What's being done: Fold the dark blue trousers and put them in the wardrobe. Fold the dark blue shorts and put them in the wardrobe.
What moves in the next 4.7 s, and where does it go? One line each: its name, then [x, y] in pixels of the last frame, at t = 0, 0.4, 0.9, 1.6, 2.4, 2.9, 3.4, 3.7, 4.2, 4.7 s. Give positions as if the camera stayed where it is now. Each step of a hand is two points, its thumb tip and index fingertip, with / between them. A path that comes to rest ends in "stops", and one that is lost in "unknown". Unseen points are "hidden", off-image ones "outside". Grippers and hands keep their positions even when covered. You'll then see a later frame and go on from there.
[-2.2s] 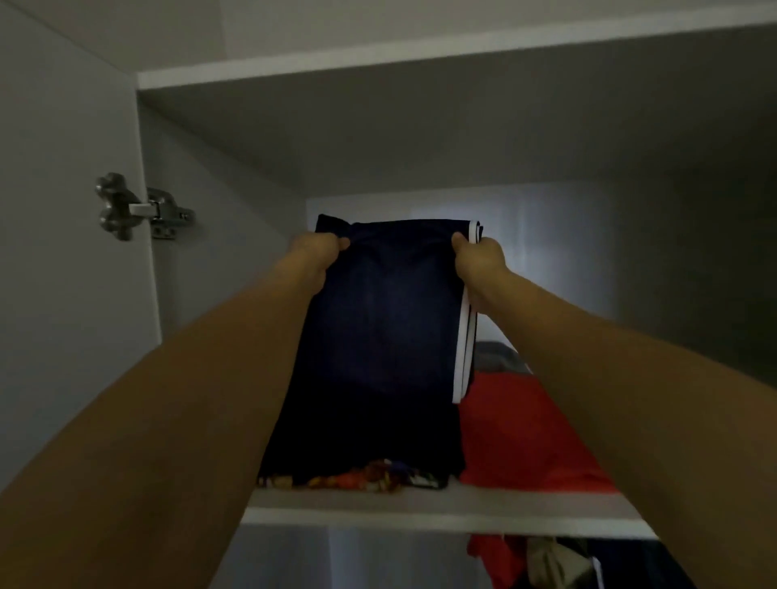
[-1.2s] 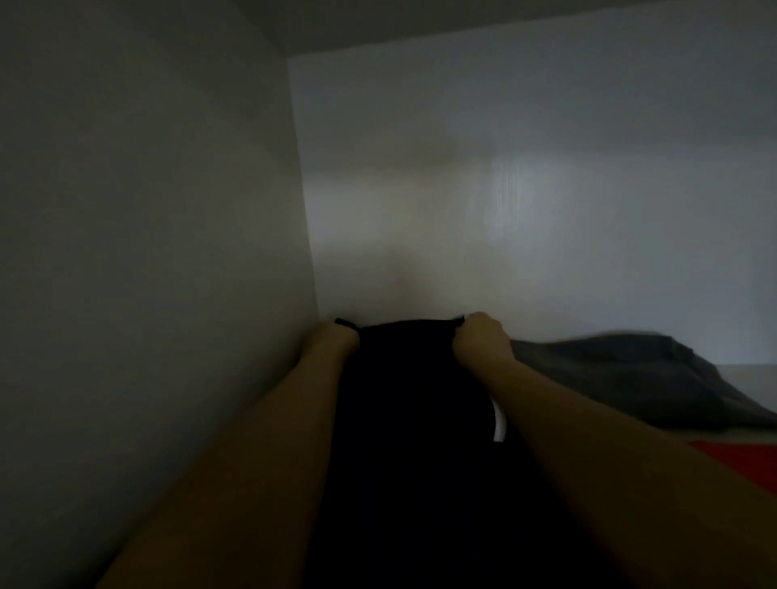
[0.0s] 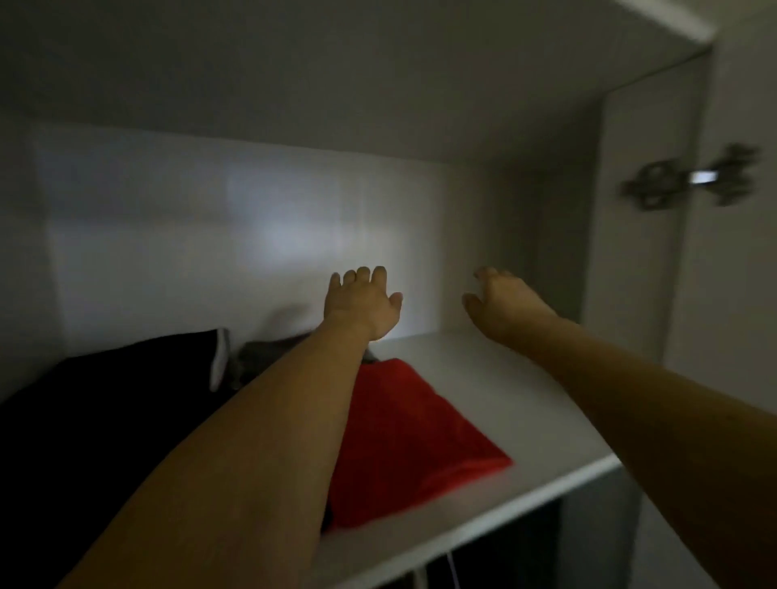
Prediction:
left hand: [396, 293]/[378, 268] [740, 328]/[695, 262] unknown
right hand: [467, 294]/[479, 274] outside unknown

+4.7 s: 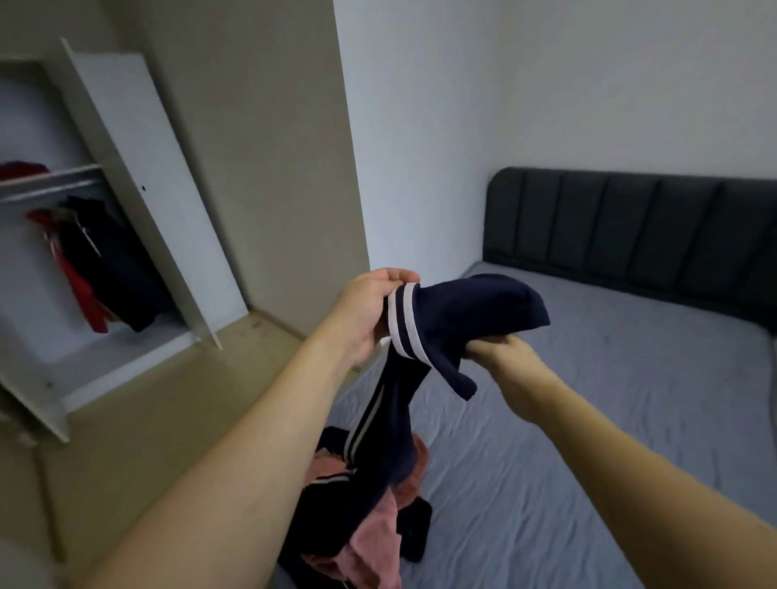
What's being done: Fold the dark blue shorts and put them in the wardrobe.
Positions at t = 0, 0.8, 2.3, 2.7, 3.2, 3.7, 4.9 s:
dark blue trousers with white side stripes: [407, 364] [593, 492] outside outside outside outside [592, 496]
left hand: [402, 293]/[417, 283] [647, 567]/[641, 556] outside outside outside outside [704, 538]/[673, 506]
right hand: [458, 348]/[457, 327] outside [767, 473]/[755, 485] outside outside outside [713, 486]/[701, 485]

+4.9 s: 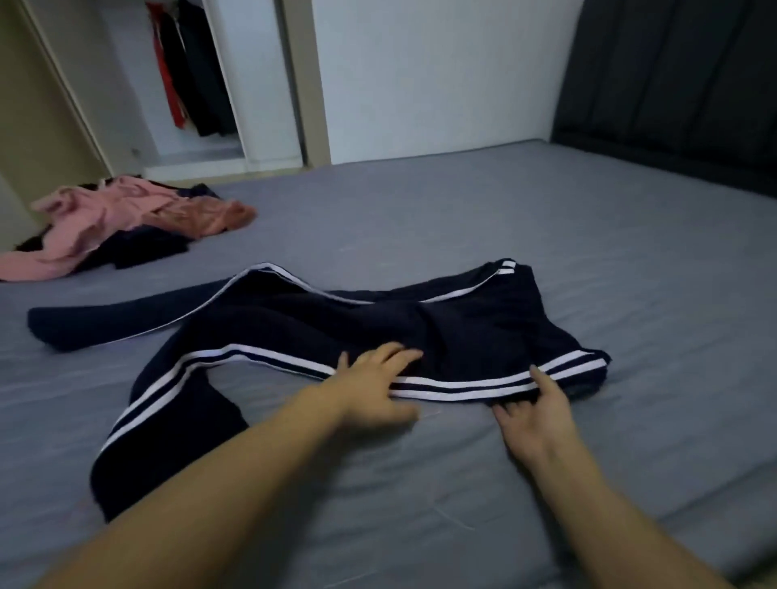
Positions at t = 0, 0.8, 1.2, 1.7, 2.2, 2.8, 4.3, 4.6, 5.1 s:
dark blue trousers with white side stripes: [370, 338] [374, 377] [276, 401] [185, 389] [257, 433] [268, 420] [257, 396] [322, 395] [396, 349]
left hand: [415, 411]/[417, 354] [168, 476]/[141, 436] outside outside outside [12, 487]/[11, 471] outside [299, 325]/[293, 307] [329, 272]/[321, 261]
right hand: [522, 363]/[508, 359] [304, 425]/[310, 398] [221, 412]/[255, 377] [165, 366]/[181, 363] [276, 409]/[288, 398] [277, 392]/[291, 348] [308, 292]/[307, 301] [406, 314]/[400, 291] [463, 260]/[460, 236]

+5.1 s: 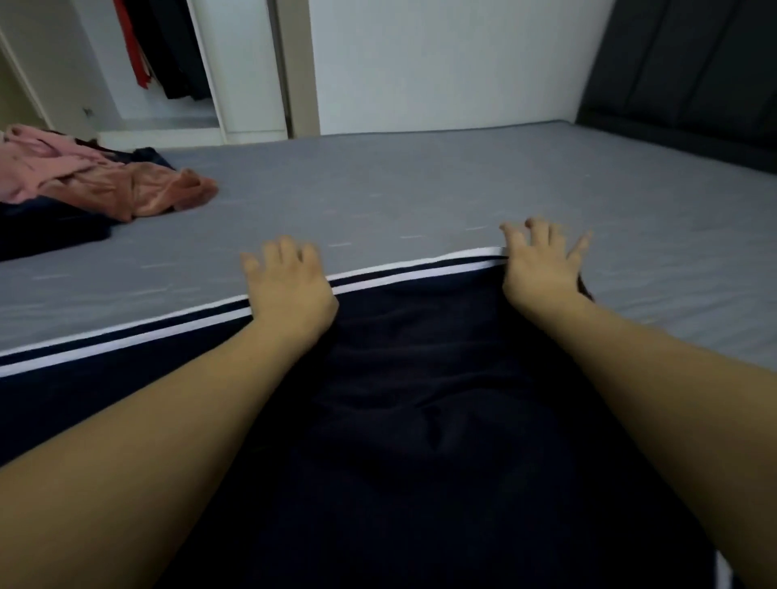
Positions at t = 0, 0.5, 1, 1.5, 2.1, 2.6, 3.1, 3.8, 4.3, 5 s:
dark blue trousers with white side stripes: [413, 407] [411, 424] outside outside outside outside hidden hidden outside hidden
left hand: [312, 285]/[301, 266] [310, 312]/[297, 309] outside outside outside outside unknown
right hand: [514, 271]/[510, 235] [523, 305]/[524, 292] [719, 418]/[698, 396] [769, 492]/[752, 459] [590, 523]/[581, 424] outside outside outside outside outside

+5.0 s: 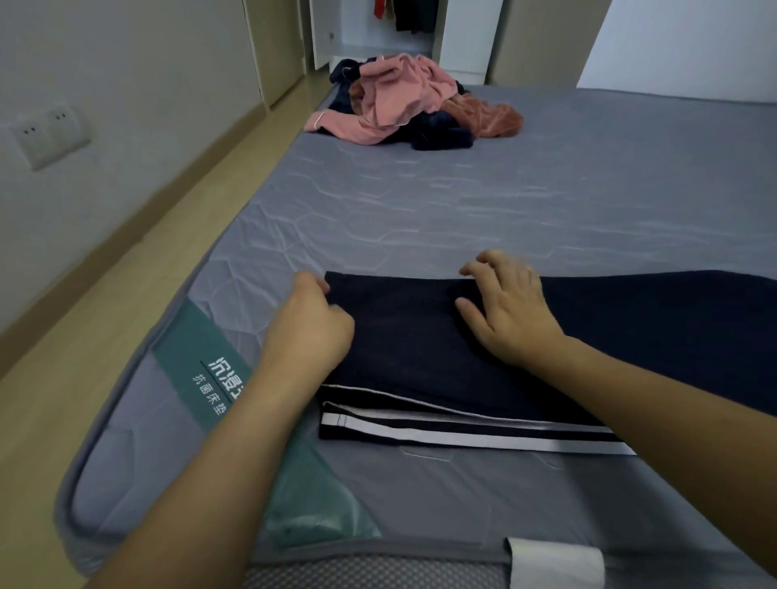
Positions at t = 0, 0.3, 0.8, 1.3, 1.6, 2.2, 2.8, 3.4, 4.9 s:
dark blue trousers with white side stripes: [577, 352] [582, 349] [595, 353] [569, 355] [560, 355] [750, 357] outside outside outside
left hand: [328, 307]/[322, 290] [337, 308]/[311, 315] [306, 259]/[287, 259] [306, 285]/[300, 277] [321, 283]/[328, 284] [567, 189]/[581, 179] outside outside/[754, 304] [581, 296]/[594, 243]
right hand: [461, 297]/[467, 272] [470, 302]/[482, 266] [428, 391]/[430, 348] [370, 401]/[382, 398] [331, 420]/[344, 369] [695, 293]/[700, 297] outside outside outside

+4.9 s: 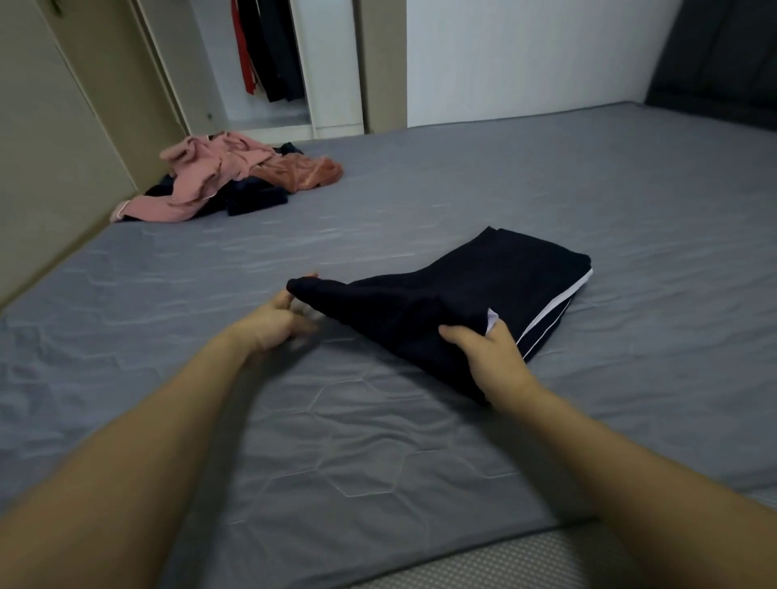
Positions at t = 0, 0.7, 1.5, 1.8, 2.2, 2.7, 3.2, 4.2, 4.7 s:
dark blue trousers with white side stripes: [455, 304] [504, 289] [509, 283] [497, 289] [504, 289] [502, 287] [511, 290] hidden hidden
left hand: [309, 333]/[320, 280] [476, 225]/[465, 239] [541, 290]/[497, 258] [417, 251]/[417, 255] [433, 249]/[422, 260] [427, 250]/[430, 266] [470, 269]/[440, 286] unknown
right hand: [438, 328]/[433, 311] [566, 259]/[563, 266] [565, 246]/[578, 259] [532, 274]/[531, 283] [538, 278]/[536, 285] [542, 272]/[541, 281] [540, 271]/[534, 284] unknown

